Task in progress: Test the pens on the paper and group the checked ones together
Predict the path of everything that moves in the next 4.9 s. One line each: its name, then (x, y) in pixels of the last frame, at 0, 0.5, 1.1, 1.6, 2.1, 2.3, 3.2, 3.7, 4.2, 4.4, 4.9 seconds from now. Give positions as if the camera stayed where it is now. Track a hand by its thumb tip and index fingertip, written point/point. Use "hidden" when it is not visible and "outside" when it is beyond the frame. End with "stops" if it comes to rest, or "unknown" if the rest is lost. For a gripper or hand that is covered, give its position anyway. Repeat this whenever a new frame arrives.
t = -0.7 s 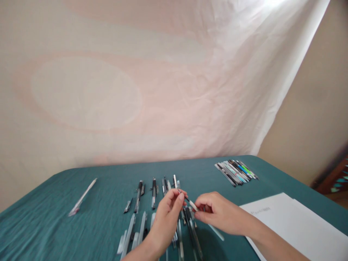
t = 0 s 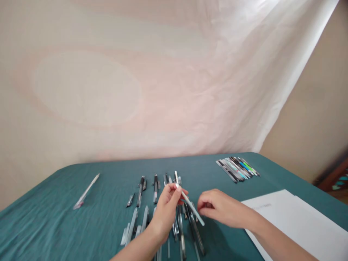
light blue pen: (191, 206) (181, 213) (183, 202) (183, 204) (185, 203) (186, 205) (190, 205) (190, 206) (189, 212) stops
left hand: (180, 188)/(182, 191) (181, 188)/(183, 190) (189, 194)/(188, 193) (191, 196)/(190, 195) (192, 197)/(191, 197) (193, 199)/(192, 199) (197, 202)/(197, 203) (196, 204)/(197, 206) (197, 209)/(199, 212) (197, 208)/(199, 209) (195, 209)/(197, 213)
right hand: (202, 211)/(201, 217) (201, 222)/(196, 225) (211, 223)/(207, 225) (203, 220)/(201, 220) (208, 209)/(203, 208) (206, 194)/(202, 194) (199, 197)/(197, 197) (198, 200)/(199, 201) (197, 202)/(206, 211) (201, 214)/(198, 201) (198, 202)/(208, 212)

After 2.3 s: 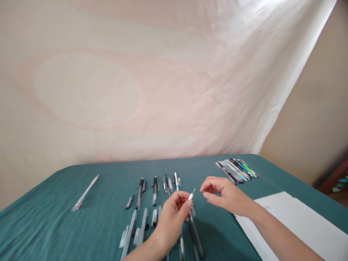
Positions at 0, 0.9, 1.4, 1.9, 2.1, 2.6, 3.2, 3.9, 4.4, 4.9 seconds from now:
light blue pen: (186, 206) (189, 207) (190, 208) (189, 213) (189, 212) (189, 211) (191, 211) (192, 213) (197, 212) (204, 208)
left hand: (192, 201)/(192, 200) (197, 204)/(197, 204) (196, 205)/(197, 208) (197, 210)/(199, 214) (197, 209)/(199, 211) (195, 210)/(197, 215) (196, 213)/(199, 215) (197, 212)/(200, 216) (198, 212)/(199, 216) (196, 219)/(199, 204)
right hand: (206, 195)/(202, 195) (199, 199)/(197, 199) (198, 201)/(199, 203) (197, 204)/(206, 213) (201, 216)/(198, 202) (198, 203)/(208, 214) (201, 209)/(208, 218) (202, 209)/(205, 211) (203, 215)/(205, 216) (216, 204)/(220, 212)

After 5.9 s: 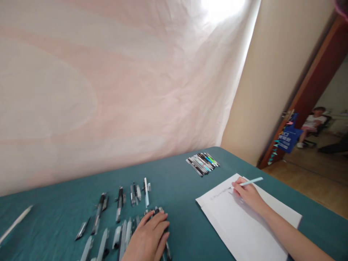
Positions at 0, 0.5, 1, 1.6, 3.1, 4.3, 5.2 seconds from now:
light blue pen: (247, 183) (246, 184) (246, 184) (248, 184) (172, 217) (177, 229) (159, 207)
clear pen cap: hidden hidden hidden hidden (160, 204) (157, 200) (147, 191)
left hand: (164, 235)/(172, 225) (164, 234)/(172, 227) (164, 236)/(171, 228) (163, 239)/(171, 232) (162, 209)/(162, 200) (159, 201)/(157, 194) (160, 199)/(146, 184)
right hand: (233, 184)/(236, 190) (233, 185)/(236, 190) (233, 185)/(236, 190) (232, 184)/(233, 187) (165, 214)/(163, 204) (168, 220)/(161, 216) (167, 225)/(163, 227)

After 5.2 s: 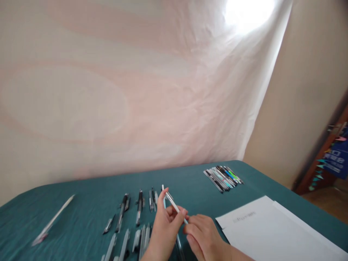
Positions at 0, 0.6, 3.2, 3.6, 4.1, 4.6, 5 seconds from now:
light blue pen: (182, 215) (184, 217) (202, 187) stops
clear pen with black grip: (180, 246) (180, 246) (180, 246) (180, 246) (184, 236) (182, 222) (179, 223)
thin ink refill: outside outside outside outside (179, 233) (180, 226) (166, 202)
left hand: (184, 208)/(168, 190) (188, 211)/(171, 190) outside/(195, 258) (161, 213)/(161, 218) (165, 222)/(164, 225) (174, 216)/(176, 218) (167, 194)/(171, 199)
right hand: (190, 236)/(185, 238) (192, 240)/(187, 240) (201, 195)/(208, 202) (178, 244)/(178, 230) (189, 238)/(182, 221) (180, 220)/(177, 213) (177, 219)/(176, 218)

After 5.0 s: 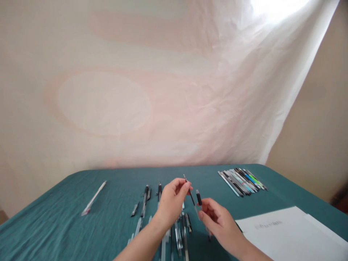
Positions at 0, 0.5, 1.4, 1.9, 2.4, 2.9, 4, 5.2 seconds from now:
clear pen with black grip: (204, 215) (202, 223) (202, 220) (204, 215) (205, 214) (203, 213) (204, 217) (207, 211)
thin ink refill: (191, 194) (182, 185) (192, 191) hidden hidden hidden hidden hidden
left hand: (192, 187)/(195, 192) (174, 170)/(176, 172) (193, 190)/(195, 190) (188, 223)/(191, 228) (191, 231)/(191, 232) (196, 236)/(194, 237) (191, 195)/(192, 195) (194, 198)/(195, 194)
right hand: (201, 211)/(199, 210) (198, 219)/(196, 219) (199, 216)/(197, 217) (201, 214)/(199, 211) (202, 213)/(201, 213) (201, 213)/(200, 213) (202, 219)/(198, 216) (205, 212)/(204, 210)

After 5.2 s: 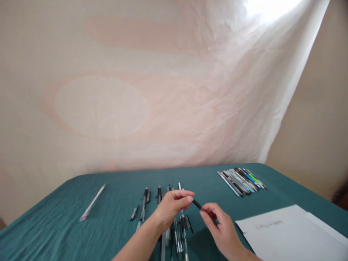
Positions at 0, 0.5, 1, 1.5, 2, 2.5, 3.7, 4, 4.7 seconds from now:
clear pen with black grip: (206, 212) (206, 213) (205, 212) (206, 212) (205, 210) (205, 212) (223, 196) (221, 200) (225, 203)
left hand: (193, 200)/(194, 195) (194, 200)/(194, 197) (193, 199)/(195, 195) (193, 196)/(195, 197) (192, 194)/(195, 195) (192, 194)/(195, 195) (221, 232)/(223, 230) outside outside/(225, 259)
right hand: (204, 214)/(203, 212) (202, 217)/(202, 212) (203, 214)/(203, 212) (204, 212)/(203, 218) (203, 213)/(203, 215) (203, 213)/(201, 217) (216, 195)/(210, 192) (217, 202)/(211, 197) (220, 204)/(217, 206)

